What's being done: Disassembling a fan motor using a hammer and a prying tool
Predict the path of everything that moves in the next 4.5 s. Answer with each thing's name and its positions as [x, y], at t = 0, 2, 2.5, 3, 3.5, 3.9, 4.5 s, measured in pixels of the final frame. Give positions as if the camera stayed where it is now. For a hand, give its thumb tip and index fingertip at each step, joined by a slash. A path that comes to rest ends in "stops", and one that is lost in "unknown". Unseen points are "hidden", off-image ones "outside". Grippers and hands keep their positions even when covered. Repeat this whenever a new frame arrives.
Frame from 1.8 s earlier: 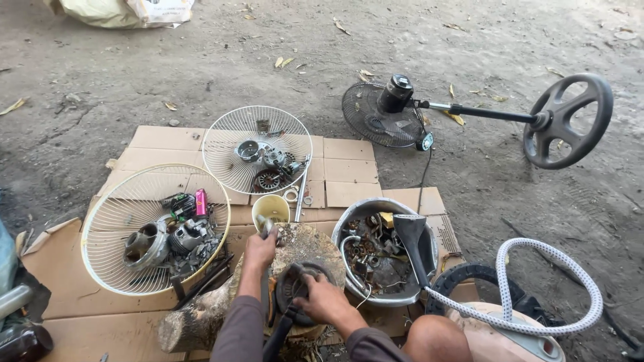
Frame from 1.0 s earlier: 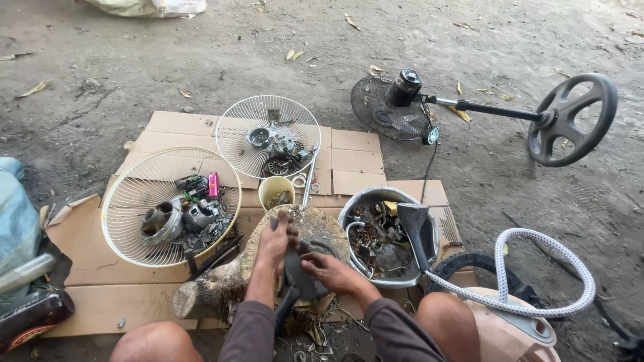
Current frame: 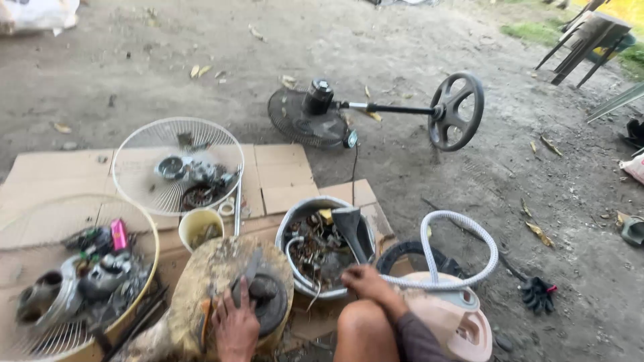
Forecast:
steel knife: [252, 269] hidden hidden [248, 284] [243, 274] [202, 293] [184, 296]
metal motor part with brackets: hidden [327, 256] [331, 259] [336, 258] [323, 249] [277, 285] [272, 288]
right hand: [343, 278]/[341, 279] [331, 257]/[344, 243] [338, 259]/[345, 256] [348, 274]/[343, 258] [332, 257]/[324, 233] [292, 286]/[287, 267] [293, 291]/[291, 273]

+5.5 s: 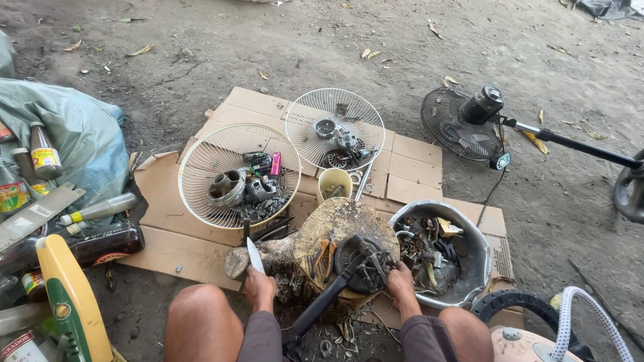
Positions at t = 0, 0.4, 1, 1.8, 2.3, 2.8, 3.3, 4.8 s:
steel knife: [255, 256] [279, 228] [303, 218] [354, 103] [371, 202] [366, 207] stops
black-handled hammer: [324, 300] [324, 300] [324, 300] [324, 300] [324, 300] [324, 300] [329, 279] [334, 301]
metal motor part with brackets: [374, 267] [372, 267] [366, 267] [363, 272] [366, 271] [367, 273] [359, 266] [350, 255]
orange-handled pliers: [325, 256] [325, 256] [325, 256] hidden hidden [322, 243] [307, 244] [307, 244]
left hand: [268, 278]/[256, 271] [277, 254]/[271, 240] [305, 248]/[297, 231] [346, 154]/[341, 134] [357, 215]/[365, 205] [321, 258]/[309, 244] [315, 293]/[314, 274] [330, 344]/[312, 327]
right hand: [395, 279]/[397, 263] [387, 277]/[392, 262] [384, 279]/[383, 264] [378, 281]/[380, 265] [379, 279]/[375, 264] [380, 280]/[373, 261] [376, 269]/[377, 255] [350, 267]/[362, 241]

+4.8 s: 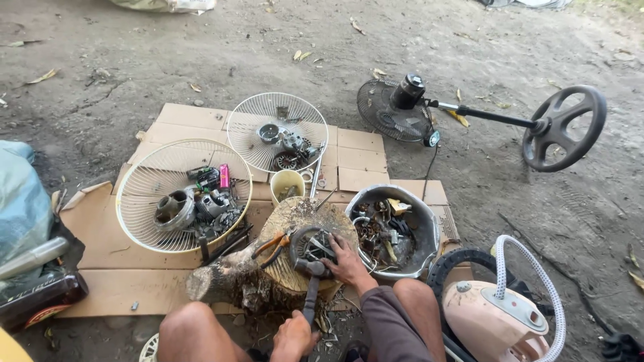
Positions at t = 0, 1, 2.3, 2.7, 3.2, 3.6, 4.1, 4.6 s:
black-handled hammer: [312, 294] [304, 312] [315, 280] [325, 279] [322, 278] [332, 283] stops
metal motor part with brackets: [320, 248] [323, 243] [334, 262] [336, 265] [343, 267] [350, 268] [346, 263] [343, 267]
left hand: [316, 337]/[297, 325] [289, 354]/[287, 349] [310, 307]/[313, 309] [316, 301]/[314, 295] [315, 298]/[315, 297] [322, 303]/[321, 301] [325, 302]/[325, 304] [323, 308]/[323, 306]
right hand: [322, 260]/[329, 233] [316, 270]/[321, 235] [333, 282]/[346, 242] [333, 282]/[343, 243] [343, 290]/[352, 248] [348, 290]/[357, 250] [366, 252]/[363, 255] [362, 257]/[366, 260]

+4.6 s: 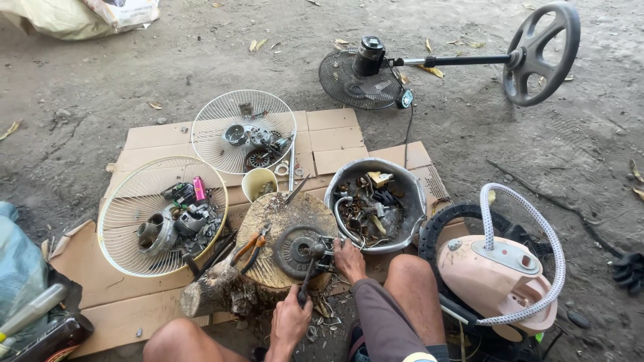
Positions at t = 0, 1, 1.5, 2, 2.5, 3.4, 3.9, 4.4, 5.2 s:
black-handled hammer: [308, 276] [305, 277] [304, 270] [258, 283] [305, 254] [304, 252] [292, 278] [275, 277] [295, 273]
metal motor part with brackets: [324, 253] [323, 256] [322, 249] [322, 249] [324, 241] [326, 249] [323, 232] [314, 253] [314, 254]
dark round metal disc: [301, 251] [301, 251] [301, 251] [301, 251] [301, 251] [301, 251] [313, 239] [291, 260] [289, 248]
left hand: [306, 300]/[306, 298] [303, 296]/[302, 296] [308, 292]/[306, 296] [298, 264]/[295, 257] [309, 280]/[307, 277] [308, 273]/[307, 256] [295, 303]/[291, 306] [286, 299]/[285, 309] [299, 300]/[299, 299]
right hand: [339, 240]/[346, 241] [335, 232]/[342, 242] [334, 228]/[341, 242] [334, 230]/[342, 243] [337, 225]/[347, 233] [336, 228]/[346, 243] [331, 213]/[342, 216] [321, 228]/[323, 229] [323, 240]/[337, 244]

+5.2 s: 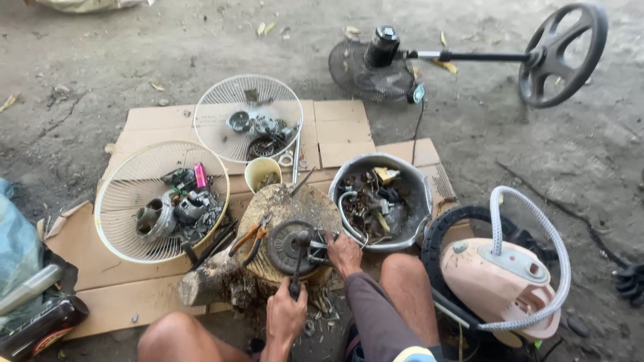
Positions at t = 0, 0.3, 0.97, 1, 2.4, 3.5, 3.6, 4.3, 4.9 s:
black-handled hammer: [298, 265] [299, 272] [296, 263] [300, 263] [282, 285] [320, 254] [317, 267] [310, 254] [264, 258]
metal motor part with brackets: [317, 247] [317, 249] [319, 249] [320, 248] hidden [310, 240] [312, 239] [327, 238] [318, 240]
left hand: [301, 293]/[301, 291] [299, 294]/[299, 293] [302, 278]/[299, 279] [300, 280]/[297, 281] [314, 267]/[291, 243] [321, 279]/[314, 268] [323, 284]/[312, 267] [312, 281]/[308, 270] [318, 262]/[315, 251]
right hand: [327, 233]/[341, 238] [323, 230]/[336, 241] [322, 229]/[337, 237] [323, 227]/[338, 237] [328, 267]/[324, 231] [320, 263]/[329, 232] [321, 266]/[329, 232] [320, 266]/[328, 221] [325, 266]/[327, 222]

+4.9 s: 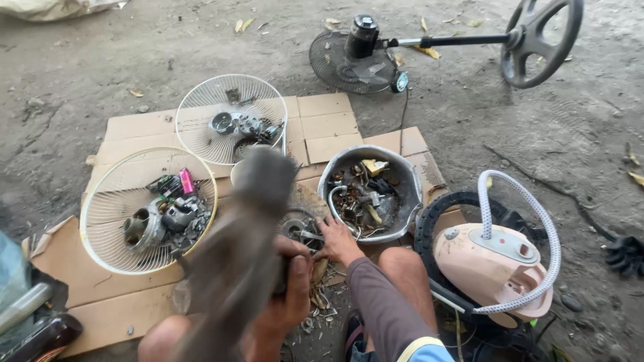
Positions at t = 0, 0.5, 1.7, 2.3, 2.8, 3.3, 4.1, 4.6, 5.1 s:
black-handled hammer: [247, 261] [275, 254] [280, 263] [292, 250] [275, 251] [296, 249] [288, 242] [264, 268] [249, 283]
metal motor part with brackets: [308, 235] [302, 239] [311, 244] [312, 239] [309, 237] [314, 236] [314, 236] [316, 225] [306, 242]
dark round metal disc: [299, 231] [299, 231] [299, 231] [299, 231] [299, 231] [299, 231] [299, 231] [276, 226] [233, 257]
left hand: [302, 261]/[299, 250] [286, 276]/[283, 273] [287, 276]/[283, 277] [299, 269]/[294, 270] [291, 259]/[292, 265] [298, 269]/[297, 267] [296, 254]/[291, 252] [274, 288]/[270, 296] [259, 291]/[265, 296]
right hand: [316, 261]/[316, 217] [312, 266]/[313, 219] [312, 262]/[314, 217] [315, 260]/[316, 215] [316, 260]/[316, 215] [317, 258]/[317, 214] [317, 258]/[319, 213] [313, 244]/[326, 205] [307, 262]/[307, 220]

